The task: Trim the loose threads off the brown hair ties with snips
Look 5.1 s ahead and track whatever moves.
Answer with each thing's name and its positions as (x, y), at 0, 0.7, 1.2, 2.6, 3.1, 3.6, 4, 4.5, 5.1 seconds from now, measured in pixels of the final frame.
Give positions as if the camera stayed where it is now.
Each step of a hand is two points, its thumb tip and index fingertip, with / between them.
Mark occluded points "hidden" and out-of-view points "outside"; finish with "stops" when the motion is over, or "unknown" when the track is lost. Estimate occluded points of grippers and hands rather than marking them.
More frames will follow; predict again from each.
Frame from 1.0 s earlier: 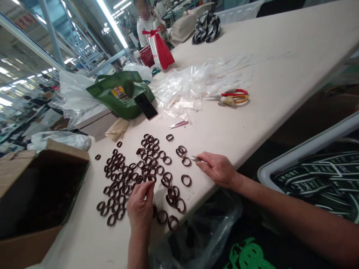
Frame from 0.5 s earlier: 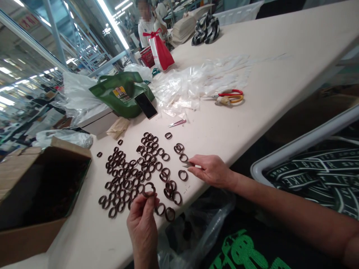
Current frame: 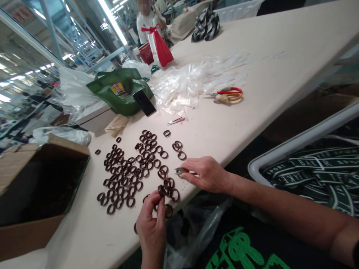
small metal thread snips: (183, 171) (194, 147) (195, 148) (195, 148) (169, 182) (169, 191) (170, 199) (182, 199) (178, 205)
brown hair tie: (162, 191) (148, 201) stops
brown hair tie: hidden hidden hidden (115, 168) (164, 193) (171, 197) (173, 204) (161, 208) (169, 208)
left hand: (162, 200)/(161, 196) (128, 182)/(124, 177) (128, 181)/(127, 172) (114, 169)/(115, 171) (162, 197)/(163, 196) (169, 200)/(171, 195) (173, 208)/(172, 208) (166, 216)/(162, 218) (174, 219)/(168, 215)
right hand: (181, 176)/(183, 174) (193, 150)/(191, 148) (196, 151)/(193, 148) (195, 150)/(191, 149) (163, 188)/(163, 191) (169, 192)/(169, 190) (171, 198)/(170, 195) (179, 205)/(185, 203) (176, 212)/(185, 201)

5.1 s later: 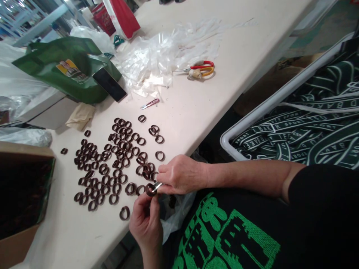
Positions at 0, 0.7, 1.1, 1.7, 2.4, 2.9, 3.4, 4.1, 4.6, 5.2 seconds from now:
small metal thread snips: (158, 185) (158, 186) (160, 187) (160, 187) (160, 165) (163, 142) (167, 136) (167, 136) (145, 171) (151, 177)
brown hair tie: (150, 190) (149, 192) (151, 193) (150, 195) (140, 208) (168, 201) hidden hidden hidden hidden
brown hair tie: hidden hidden hidden hidden hidden hidden hidden (101, 179) (132, 192) (147, 188)
left hand: (156, 199)/(150, 196) (155, 198)/(149, 196) (157, 199)/(151, 198) (156, 198)/(151, 198) (142, 213)/(144, 214) (174, 210)/(175, 208) (131, 216)/(127, 209) (104, 184)/(107, 184) (137, 196)/(129, 187) (145, 197)/(145, 192)
right hand: (156, 192)/(165, 181) (157, 192)/(167, 185) (158, 192)/(168, 187) (159, 192)/(169, 186) (160, 167)/(167, 171) (163, 146)/(165, 148) (166, 139)/(168, 141) (166, 140)/(167, 141) (136, 186)/(143, 182) (145, 190)/(145, 188)

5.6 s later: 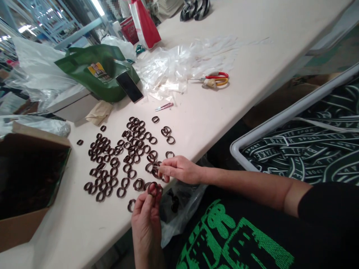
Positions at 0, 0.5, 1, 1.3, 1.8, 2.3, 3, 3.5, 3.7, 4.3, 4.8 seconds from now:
small metal thread snips: (159, 167) (161, 185) (161, 185) (162, 186) (163, 184) (165, 184) (167, 185) (167, 187) (167, 186) (176, 159) (179, 139)
brown hair tie: (153, 189) (149, 189) (152, 187) (155, 187) (156, 188) (159, 187) (160, 188) (161, 189) (162, 189) (162, 200) hidden
left hand: (150, 193)/(150, 197) (147, 194)/(146, 196) (150, 191)/(150, 193) (153, 190)/(152, 191) (154, 191)/(152, 194) (160, 193)/(159, 197) (161, 195)/(160, 198) (163, 195)/(163, 198) (161, 195)/(161, 200) (160, 206)/(160, 212) (163, 214)/(164, 209)
right hand: (158, 171)/(161, 179) (161, 192)/(168, 181) (161, 192)/(169, 183) (162, 193)/(170, 183) (162, 190)/(170, 181) (161, 190)/(170, 183) (163, 190)/(171, 183) (164, 188)/(171, 187) (166, 187)/(173, 184) (171, 163)/(177, 164) (178, 143)/(182, 145)

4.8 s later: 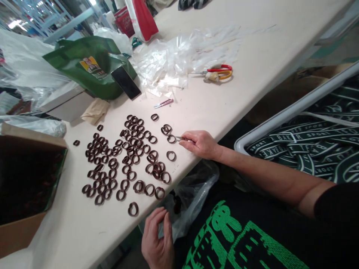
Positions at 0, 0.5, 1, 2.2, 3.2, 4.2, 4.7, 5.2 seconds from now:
small metal thread snips: (181, 138) (182, 142) (184, 141) (142, 107) (143, 109) (141, 110) (141, 109) (145, 95)
brown hair tie: (76, 143) (76, 143) (76, 143) (76, 143) (76, 143) (76, 143) (88, 144) (98, 192)
left hand: (166, 218)/(167, 213) (168, 178)/(160, 168) (174, 218)/(171, 210) (79, 168)/(79, 164) (77, 147)/(75, 142) (110, 146)/(116, 143) (92, 145)/(92, 146) (97, 198)/(86, 193)
right hand: (180, 143)/(184, 145) (181, 146)/(184, 146) (182, 145)/(184, 145) (138, 104)/(143, 113) (139, 109)/(144, 116) (137, 109)/(143, 116) (136, 109)/(142, 116) (141, 89)/(145, 99)

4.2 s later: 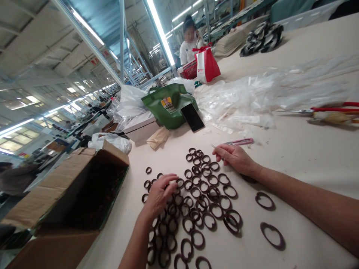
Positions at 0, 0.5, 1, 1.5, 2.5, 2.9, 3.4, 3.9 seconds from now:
small metal thread snips: (217, 149) (217, 149) (231, 136) outside outside outside outside outside
brown hair tie: (149, 170) (149, 170) (167, 264) hidden hidden hidden hidden outside
left hand: (173, 183)/(177, 178) (151, 171)/(150, 172) outside/(148, 248) outside outside outside outside outside
right hand: (215, 149)/(214, 156) (215, 149)/(214, 155) (235, 132)/(225, 138) outside outside outside unknown

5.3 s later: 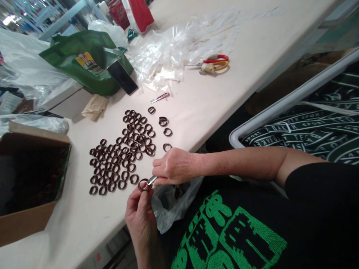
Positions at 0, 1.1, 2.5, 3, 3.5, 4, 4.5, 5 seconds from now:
small metal thread snips: (151, 181) (144, 97) (143, 147) (150, 157) (149, 157) (150, 156) (150, 158) (151, 167)
brown hair tie: hidden hidden (128, 165) (143, 169) (147, 176) (146, 176) (146, 180) (153, 179)
left hand: (145, 190)/(143, 191) (117, 188)/(119, 184) (124, 163)/(122, 164) (138, 170)/(140, 171) (141, 173)/(145, 176) (143, 176)/(144, 177) (144, 178)/(143, 181) (151, 178)/(150, 181)
right hand: (152, 185)/(160, 173) (145, 98)/(150, 106) (133, 154)/(138, 147) (143, 170)/(145, 164) (146, 173)/(147, 174) (143, 171)/(147, 173) (148, 167)/(155, 169) (154, 168)/(154, 169)

